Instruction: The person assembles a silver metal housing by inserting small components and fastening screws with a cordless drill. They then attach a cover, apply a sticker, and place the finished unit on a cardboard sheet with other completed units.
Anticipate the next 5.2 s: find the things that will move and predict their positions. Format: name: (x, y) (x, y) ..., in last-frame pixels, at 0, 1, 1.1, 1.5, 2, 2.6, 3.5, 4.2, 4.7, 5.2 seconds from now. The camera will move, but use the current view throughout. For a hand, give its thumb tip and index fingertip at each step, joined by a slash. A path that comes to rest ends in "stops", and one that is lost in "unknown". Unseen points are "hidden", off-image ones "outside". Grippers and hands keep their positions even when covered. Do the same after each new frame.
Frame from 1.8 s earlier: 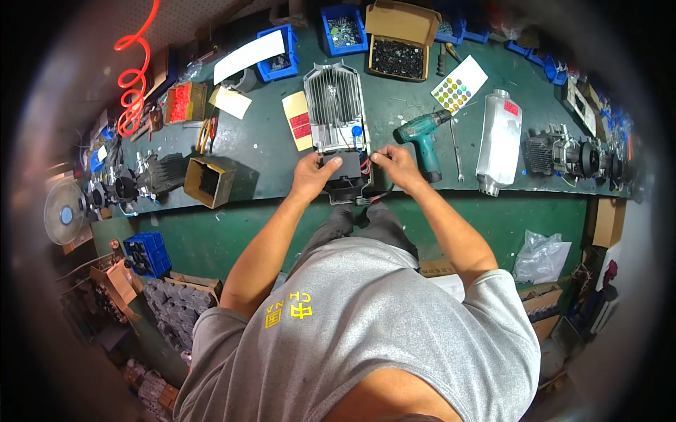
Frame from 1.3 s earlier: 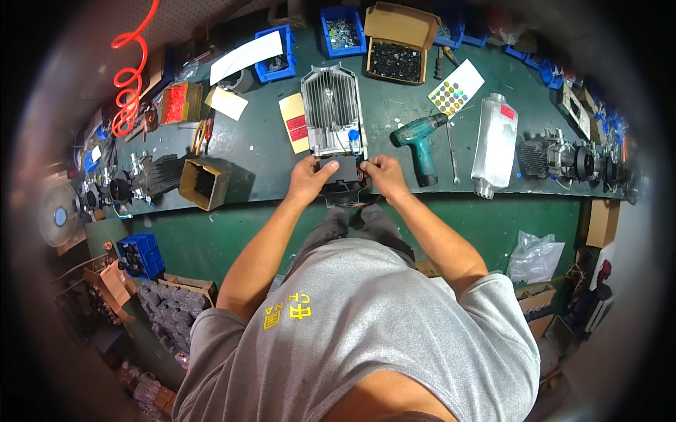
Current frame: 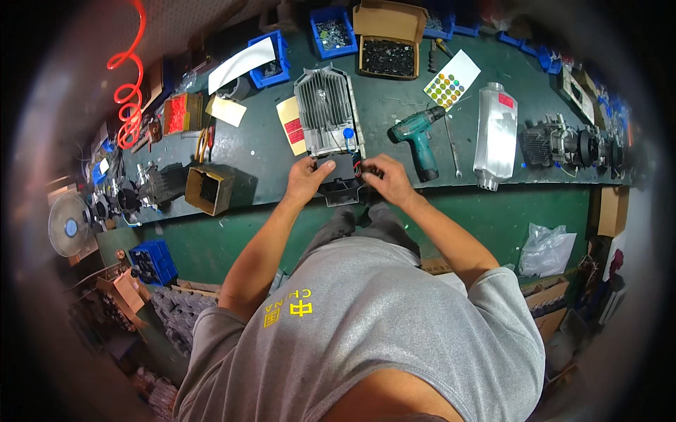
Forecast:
teal cordless drill: (414, 129) (414, 129) (414, 129) (414, 130) (354, 129) (299, 189) (263, 221) (230, 263) (200, 259) (197, 241)
left hand: (331, 164)/(326, 168) (329, 164)/(323, 170) (328, 167)/(321, 174) (323, 169)/(310, 165) (393, 156)/(386, 134) (324, 201)/(317, 189) (285, 231)/(280, 219) (250, 257)/(248, 254) (217, 257)/(214, 255) (214, 241)/(212, 238)
right hand: (366, 177)/(366, 165) (368, 170)/(370, 163) (397, 163)/(402, 154) (415, 161)/(431, 151) (421, 160)/(424, 144) (465, 141)/(466, 141) (432, 133)/(438, 133) (290, 106)/(290, 100) (243, 202)/(244, 198) (273, 144)/(273, 139)

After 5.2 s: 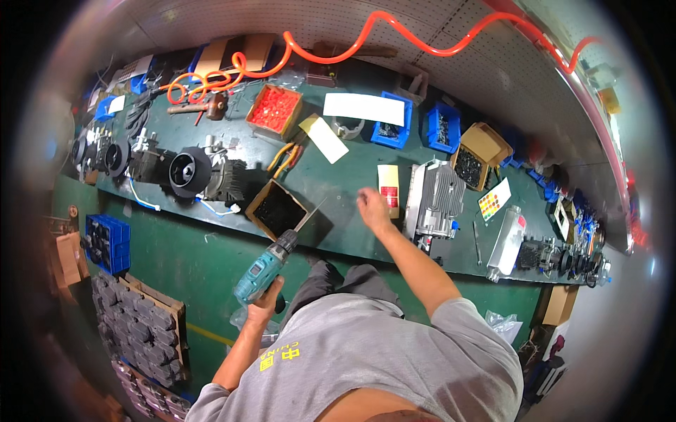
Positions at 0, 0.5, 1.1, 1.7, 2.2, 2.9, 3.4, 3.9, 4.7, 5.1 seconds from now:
teal cordless drill: (262, 272) (286, 269) (270, 279) (293, 278) (305, 266) (360, 244) (357, 244) (404, 251) (535, 315) (567, 292)
left hand: (280, 278)/(277, 274) (302, 280)/(298, 270) (288, 288)/(281, 276) (309, 288)/(301, 275) (318, 279)/(314, 268) (362, 265)/(359, 251) (360, 262)/(357, 250) (404, 276)/(404, 261) (528, 328)/(529, 323) (564, 305)/(565, 299)
right hand: (361, 199)/(360, 193) (350, 205)/(352, 206) (332, 236)/(332, 236) (350, 239)/(350, 238) (367, 253)/(366, 250) (408, 259)/(404, 258) (404, 256)/(401, 256) (439, 292)/(434, 289) (506, 332)/(505, 330) (550, 310)/(549, 309)

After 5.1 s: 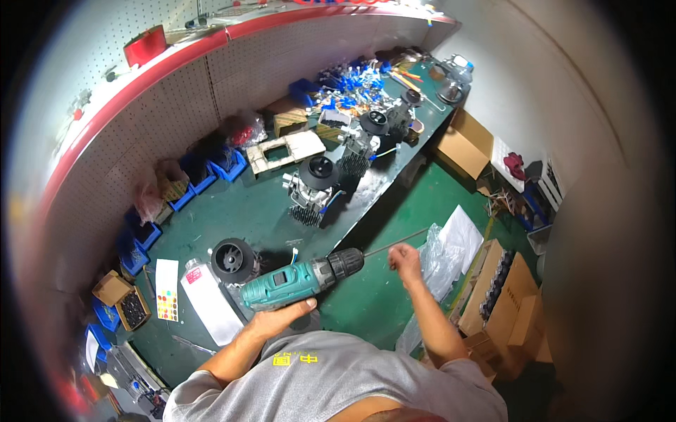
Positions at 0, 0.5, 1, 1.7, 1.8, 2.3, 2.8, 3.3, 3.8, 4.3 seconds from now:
teal cordless drill: (287, 285) (278, 208) (322, 173) (330, 212) (321, 245) outside outside outside outside outside
small cardboard box of black screws: (333, 124) (333, 124) (332, 125) (328, 110) (324, 97) (196, 146) (159, 340) (171, 335) (199, 356) (182, 338)
left hand: (310, 304)/(308, 288) (308, 213)/(298, 203) (345, 172)/(328, 176) (355, 202)/(340, 199) (347, 233)/(329, 228) (301, 416)/(287, 414) outside outside outside outside
right hand: (391, 250)/(389, 250) (390, 139)/(387, 140) (341, 132)/(344, 138) (343, 113)/(339, 116) (340, 97)/(336, 101) (221, 127)/(219, 131) (171, 323)/(170, 324) (188, 335)/(185, 328) (216, 363)/(216, 358) (195, 344)/(200, 338)

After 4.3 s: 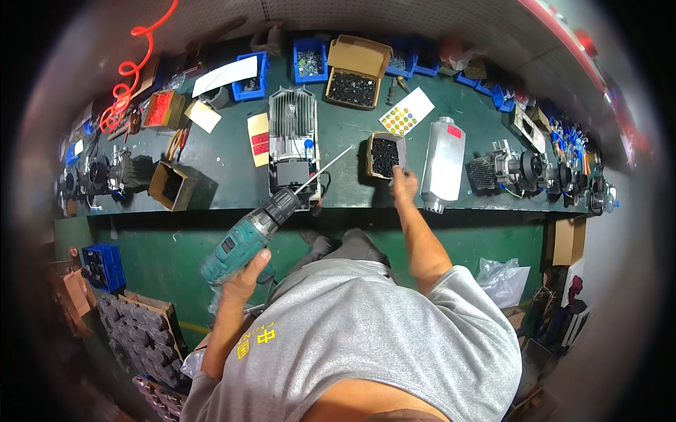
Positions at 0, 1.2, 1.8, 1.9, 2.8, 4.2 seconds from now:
teal cordless drill: (243, 243) (240, 224) (216, 218) (214, 218) (217, 176) (296, 142)
small black screw: hidden (344, 159) (318, 163) (318, 164) (293, 163) hidden
left hand: (265, 253)/(260, 235) (257, 246)/(248, 233) (237, 238)/(232, 224) (235, 237)/(230, 223) (224, 205)/(218, 190) (252, 171)/(249, 158)
right hand: (396, 171)/(399, 171) (345, 158)/(343, 156) (324, 162)/(318, 158) (324, 163)/(318, 158) (301, 165)/(296, 160) (288, 203)/(280, 189)

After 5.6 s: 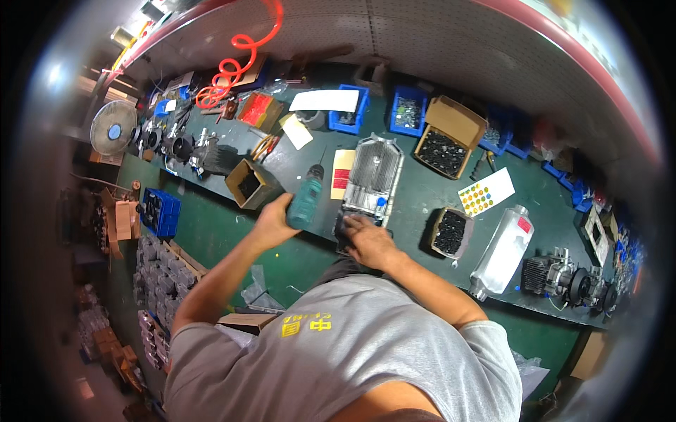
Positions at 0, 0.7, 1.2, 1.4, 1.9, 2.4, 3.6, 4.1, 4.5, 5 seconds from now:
teal cordless drill: (306, 200) (321, 188) (314, 186) stops
small red rubber cap: hidden hidden hidden hidden hidden hidden (340, 165) (354, 173) hidden hidden
left hand: (305, 223)/(299, 200) (323, 209)/(320, 191) (270, 116)/(270, 111) (267, 120)/(266, 110) (262, 120)/(261, 121) (261, 120)/(261, 121) (337, 168)/(339, 151) (349, 177)/(355, 158) (355, 190)/(361, 179) (362, 188)/(365, 186)
right hand: (351, 247)/(348, 230) (424, 233)/(424, 230) (419, 245)/(419, 243) (418, 256)/(418, 254) (411, 259)/(411, 257) (408, 264)/(409, 261) (358, 162)/(345, 163) (359, 176)/(355, 179) (365, 183)/(364, 191) (372, 188)/(369, 194)

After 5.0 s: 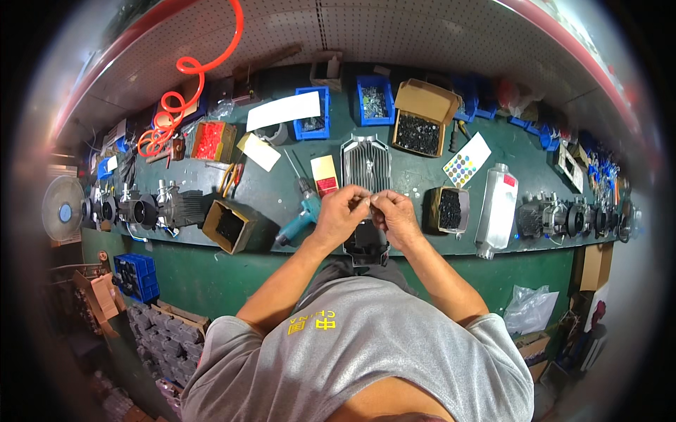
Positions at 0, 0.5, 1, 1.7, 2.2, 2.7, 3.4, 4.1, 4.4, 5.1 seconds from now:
small red rubber cap: hidden hidden hidden hidden (351, 176) (347, 158) stops
small red rubber cap: hidden hidden hidden hidden hidden hidden (372, 171) (384, 182) (384, 188) (389, 182)
left hand: (365, 199)/(367, 196) (364, 194)/(370, 190) (363, 201)/(366, 195) (355, 196)/(356, 189) (348, 178)/(347, 178) (346, 158)/(344, 157) (349, 157)/(344, 156) (381, 188)/(382, 181) (381, 192)/(385, 183) (383, 187)/(380, 180)
right hand: (375, 196)/(374, 203) (374, 195)/(373, 202) (370, 197)/(373, 205) (363, 189)/(363, 194) (357, 174)/(356, 179) (356, 163)/(351, 161) (385, 158)/(370, 157) (390, 183)/(383, 185) (389, 187)/(384, 189) (388, 181)/(391, 184)

